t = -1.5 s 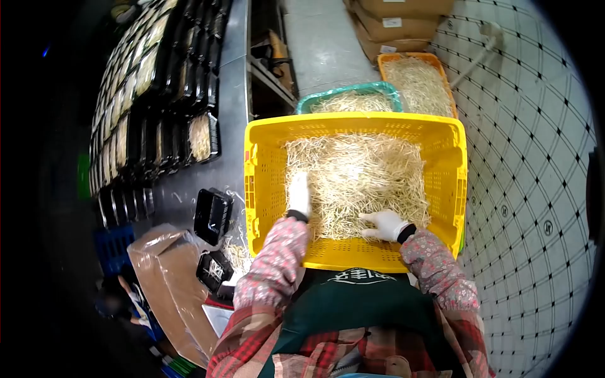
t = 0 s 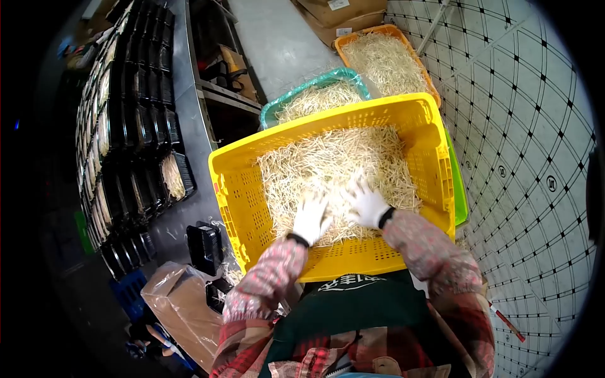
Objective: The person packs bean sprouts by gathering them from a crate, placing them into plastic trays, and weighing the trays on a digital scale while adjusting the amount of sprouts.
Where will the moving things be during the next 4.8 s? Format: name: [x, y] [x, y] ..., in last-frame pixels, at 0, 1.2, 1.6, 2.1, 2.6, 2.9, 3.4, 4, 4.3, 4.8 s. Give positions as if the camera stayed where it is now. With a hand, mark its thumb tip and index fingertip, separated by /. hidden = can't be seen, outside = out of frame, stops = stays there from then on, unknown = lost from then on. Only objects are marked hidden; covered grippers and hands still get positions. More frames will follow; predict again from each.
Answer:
black plastic tray: [204, 248] [204, 248] [204, 248] [204, 248] [204, 248] [204, 248] [204, 248] [204, 248] [204, 244] [189, 278]
bunch of bean sprouts: hidden hidden [349, 174] [310, 194] [324, 196] [313, 168] [282, 216] [287, 215] [293, 197] [256, 219]
left hand: [330, 217]/[327, 195] [324, 207]/[311, 169] [298, 219]/[297, 202] [308, 215]/[300, 168] [310, 209]/[305, 198] [305, 220]/[302, 192] [264, 230]/[255, 212] [205, 270]/[209, 271] [205, 263]/[211, 259] [189, 299]/[183, 296]
right hand: [353, 212]/[344, 187] [352, 198]/[343, 164] [361, 175]/[355, 158] [328, 210]/[310, 167] [345, 188]/[336, 178] [323, 176]/[322, 160] [303, 223]/[286, 176] [310, 224]/[285, 183] [310, 207]/[293, 172] [280, 228]/[247, 186]

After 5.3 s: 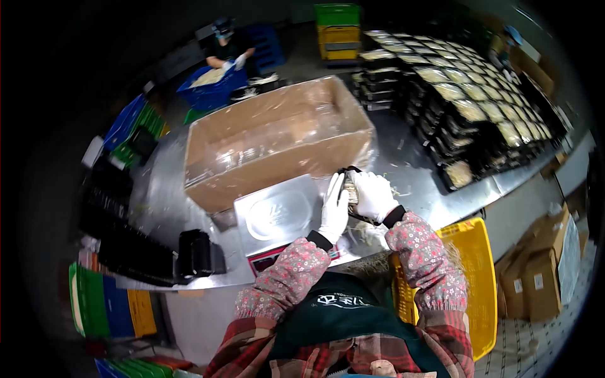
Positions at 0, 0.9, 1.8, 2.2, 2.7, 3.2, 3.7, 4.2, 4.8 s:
black plastic tray: [357, 195] [292, 196] stops
clear plastic lid: hidden hidden hidden hidden [310, 128] [317, 123] [288, 165] [293, 197] [293, 193]
bunch of bean sprouts: [353, 193] [295, 195] [295, 195] [295, 195] [295, 195] [295, 195] [295, 195] [295, 203] [295, 197]
left hand: [345, 193]/[341, 175] [254, 192]/[247, 179] [278, 197]/[279, 178] [292, 191]/[293, 178] [301, 193]/[296, 178] [237, 188]/[238, 184] [260, 189]/[247, 172] [267, 198]/[264, 197] [274, 220]/[268, 218]
right hand: [355, 194]/[354, 178] [329, 176]/[320, 150] [346, 170]/[350, 169] [297, 179]/[297, 168] [312, 130]/[315, 113] [319, 111]/[321, 109] [315, 155]/[310, 135] [308, 176]/[310, 178] [322, 202]/[330, 198]

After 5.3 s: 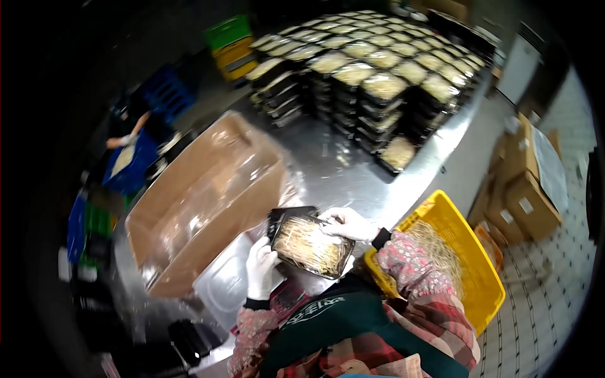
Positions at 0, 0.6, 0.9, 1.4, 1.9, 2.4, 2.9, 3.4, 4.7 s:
black plastic tray: [312, 246] [401, 143] stops
clear plastic lid: [312, 244] [401, 141] stops
bunch of bean sprouts: [311, 246] [401, 142] stops
left hand: [274, 254]/[267, 240] [227, 266]/[224, 259] [223, 277]/[213, 270] [338, 257]/[337, 235] [392, 265]/[385, 247] [401, 252]/[400, 254] [403, 244]/[395, 234] [425, 235]/[425, 219] [410, 264]/[433, 258]
right hand: [324, 231]/[320, 222] [411, 147]/[412, 151] [405, 184]/[405, 181] [466, 286]/[473, 282] [422, 292]/[436, 281] [410, 268]/[417, 256] [435, 275]/[440, 269] [437, 255]/[446, 243] [428, 275]/[437, 262]

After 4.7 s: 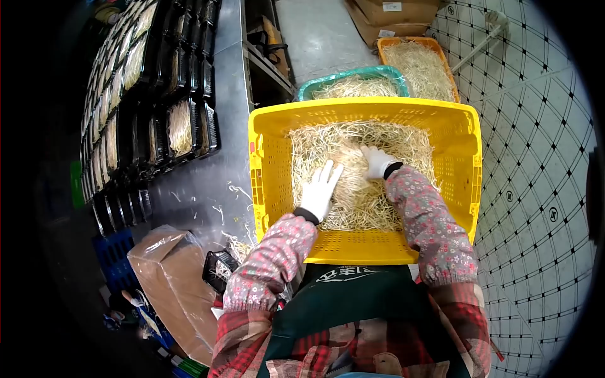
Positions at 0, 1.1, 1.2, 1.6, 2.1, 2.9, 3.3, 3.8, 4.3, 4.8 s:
black plastic tray: [220, 270] [222, 264] [221, 264] [212, 271] [213, 339] [223, 347] [224, 345] stops
bunch of bean sprouts: [351, 165] [342, 166] [343, 165] [295, 187] [210, 352] [223, 347] stops
left hand: [325, 197]/[340, 167] [220, 284]/[223, 283] [219, 285]/[220, 281] [202, 294]/[197, 288] [215, 349]/[206, 344] [225, 361]/[216, 358] [225, 350]/[217, 346] [230, 341]/[213, 346] [228, 335]/[215, 333] [225, 352]/[209, 351]
right hand: [366, 176]/[364, 147] [354, 177]/[355, 144] [354, 177]/[353, 143] [317, 197]/[295, 155] [215, 352]/[198, 352] [197, 342]/[183, 339] [220, 329]/[204, 330] [191, 354]/[190, 349] [220, 339]/[218, 334] [170, 291]/[160, 287]

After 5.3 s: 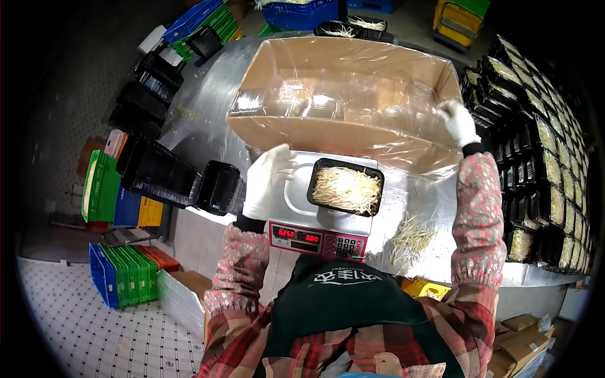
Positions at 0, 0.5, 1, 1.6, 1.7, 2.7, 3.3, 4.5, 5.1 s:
black plastic tray: [346, 187] [346, 187] [347, 186] [347, 190] [349, 190] [527, 242] stops
black plastic tray: [217, 187] [217, 187] [217, 187] [217, 187] [217, 187] [217, 187] [217, 187] [429, 226] [428, 223]
clear plastic lid: [423, 119] [351, 185] [346, 185] [348, 189] [350, 189] [529, 242] stops
bunch of bean sprouts: [346, 188] [346, 188] [347, 188] [347, 191] [349, 191] [528, 242] stops
left hand: [275, 152]/[285, 146] [309, 171]/[311, 150] [319, 162]/[320, 158] [313, 200]/[314, 198] [317, 202]/[315, 200] [337, 179]/[334, 163] [225, 199]/[220, 195] [431, 270]/[452, 264] [411, 318]/[429, 323]
right hand: [438, 111]/[441, 107] [386, 215]/[379, 186] [375, 172]/[378, 167] [371, 213]/[378, 212] [374, 214]/[382, 214] [528, 253]/[522, 254] [456, 214]/[453, 208] [399, 345]/[413, 346] [414, 329]/[426, 335]

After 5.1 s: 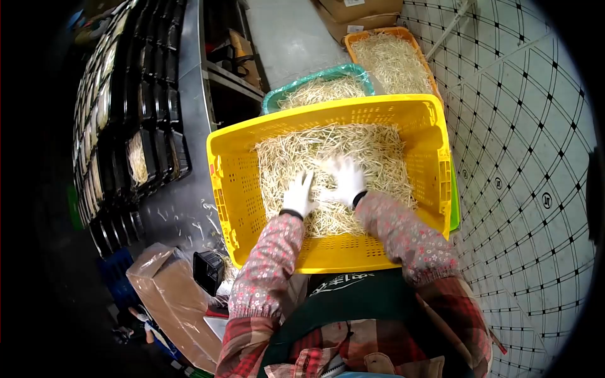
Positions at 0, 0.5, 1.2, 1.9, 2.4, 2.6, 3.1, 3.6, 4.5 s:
bunch of bean sprouts: hidden hidden hidden hidden [374, 168] [375, 169] [366, 160] [350, 154] [360, 157]
left hand: [315, 205]/[311, 173] [271, 216]/[258, 190] [353, 215]/[347, 215] [364, 185]/[358, 178] [361, 166]/[350, 170] [358, 160]/[351, 167] [343, 151]/[351, 162] [337, 175]/[358, 166] [299, 200]/[308, 197]
right hand: [324, 198]/[332, 159] [297, 190]/[288, 164] [369, 165]/[387, 155] [371, 136]/[383, 128] [368, 140]/[379, 146] [366, 147]/[378, 152] [361, 172]/[370, 153] [360, 197]/[367, 169] [398, 149]/[405, 136]

